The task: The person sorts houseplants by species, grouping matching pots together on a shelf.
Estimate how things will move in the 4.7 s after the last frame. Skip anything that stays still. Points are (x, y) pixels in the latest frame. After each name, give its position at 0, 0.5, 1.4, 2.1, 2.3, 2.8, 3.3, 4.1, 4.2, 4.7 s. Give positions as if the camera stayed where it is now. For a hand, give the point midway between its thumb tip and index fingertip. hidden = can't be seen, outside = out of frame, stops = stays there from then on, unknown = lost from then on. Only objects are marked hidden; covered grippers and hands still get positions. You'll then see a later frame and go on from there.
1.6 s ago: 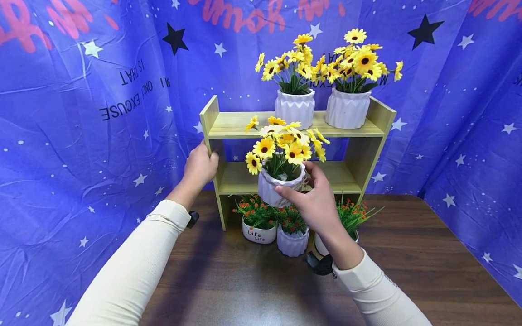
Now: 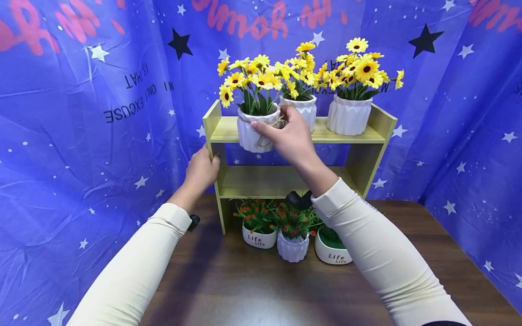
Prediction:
yellow flowers in white pot with twine bow: (257, 114) (251, 108) (246, 103) stops
red-flowered plant in white oval Life pot: (331, 243) (331, 243) (331, 243) (331, 243) (331, 243) (331, 243) (331, 243) (331, 243) (331, 243) (344, 237)
right hand: (263, 115) (256, 111) (259, 108) (316, 165) (327, 180) (333, 216) (344, 237) (357, 243) (357, 243) (350, 242)

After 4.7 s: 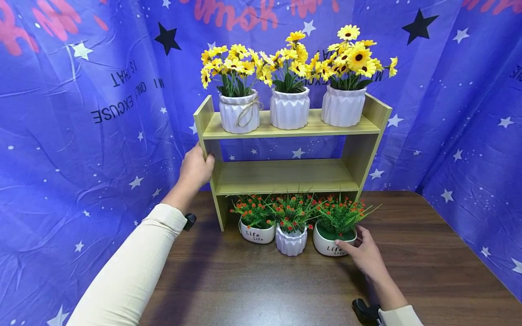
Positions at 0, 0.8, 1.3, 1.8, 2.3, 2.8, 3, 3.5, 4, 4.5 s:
red-flowered plant in white oval Life pot: (334, 233) (336, 233) (344, 230) (351, 217) (353, 189) (337, 177) (334, 175) (330, 167) (330, 161) (330, 160)
right hand: (348, 235) (345, 234) (356, 232) (365, 217) (369, 191) (351, 177) (346, 175) (342, 166) (342, 158) (347, 171)

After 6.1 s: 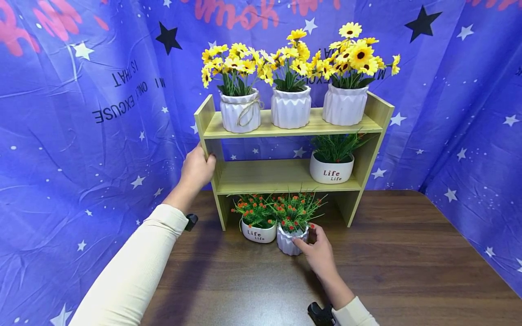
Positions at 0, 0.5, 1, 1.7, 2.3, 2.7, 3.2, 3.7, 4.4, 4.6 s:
red-flowered plant in small ribbed white pot: (293, 230) (293, 230) (293, 230) (293, 230) (298, 232) (301, 229) (304, 220) (310, 200) (298, 181) (294, 177)
right hand: (301, 233) (299, 233) (297, 234) (297, 234) (303, 235) (306, 233) (310, 224) (316, 205) (303, 184) (299, 179)

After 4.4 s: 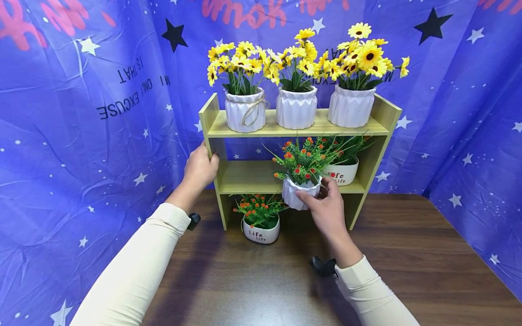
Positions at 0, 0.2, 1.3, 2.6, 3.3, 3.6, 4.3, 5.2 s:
red-flowered plant in small ribbed white pot: (302, 182) (297, 178) (292, 164) stops
right hand: (307, 185) (303, 180) (297, 162) (296, 213) (278, 225) (273, 224) (272, 224) (275, 227)

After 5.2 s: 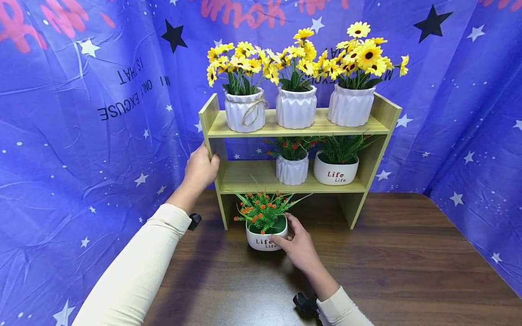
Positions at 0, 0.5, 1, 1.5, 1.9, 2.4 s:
red-flowered plant in white oval Life pot: (266, 226) (266, 224) (267, 212) (260, 187) (254, 178) (250, 168)
right hand: (276, 227) (277, 222) (280, 213) (273, 190) (266, 179) (262, 168)

